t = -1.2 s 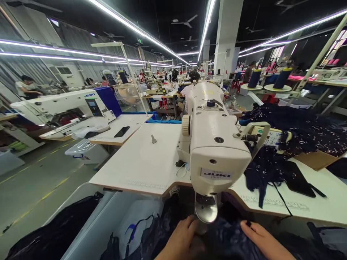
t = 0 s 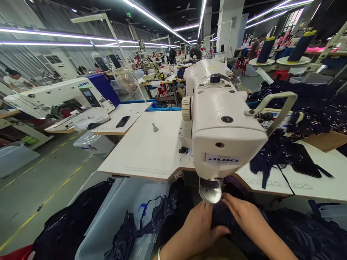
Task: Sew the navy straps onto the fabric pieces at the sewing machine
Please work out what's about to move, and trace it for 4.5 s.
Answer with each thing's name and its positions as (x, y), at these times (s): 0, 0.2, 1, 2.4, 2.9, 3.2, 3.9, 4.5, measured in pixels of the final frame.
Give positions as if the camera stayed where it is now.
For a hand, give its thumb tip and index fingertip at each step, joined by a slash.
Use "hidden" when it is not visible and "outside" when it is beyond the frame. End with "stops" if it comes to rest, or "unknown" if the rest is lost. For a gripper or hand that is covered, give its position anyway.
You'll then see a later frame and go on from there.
navy lace fabric piece with straps: (225, 225) (220, 235) (221, 213) (223, 208) stops
left hand: (226, 233)/(218, 203) (226, 250)/(220, 224) (208, 202)/(216, 192) (209, 197)/(211, 185) (205, 196)/(209, 184) (208, 195)/(212, 184) (215, 208)/(215, 189) (215, 204)/(213, 187)
right hand: (224, 203)/(218, 204) (219, 229)/(212, 239) (217, 177)/(219, 181) (219, 176)/(214, 172) (218, 176)/(213, 172) (219, 175)/(217, 180) (220, 178)/(219, 180) (219, 176)/(218, 176)

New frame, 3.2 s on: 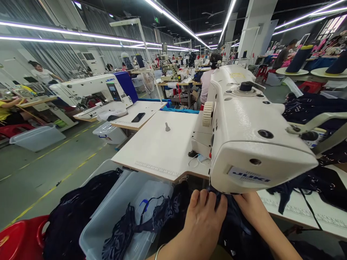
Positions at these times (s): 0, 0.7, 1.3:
left hand: (218, 206)/(224, 196) (225, 222)/(226, 202) (225, 218)/(225, 199)

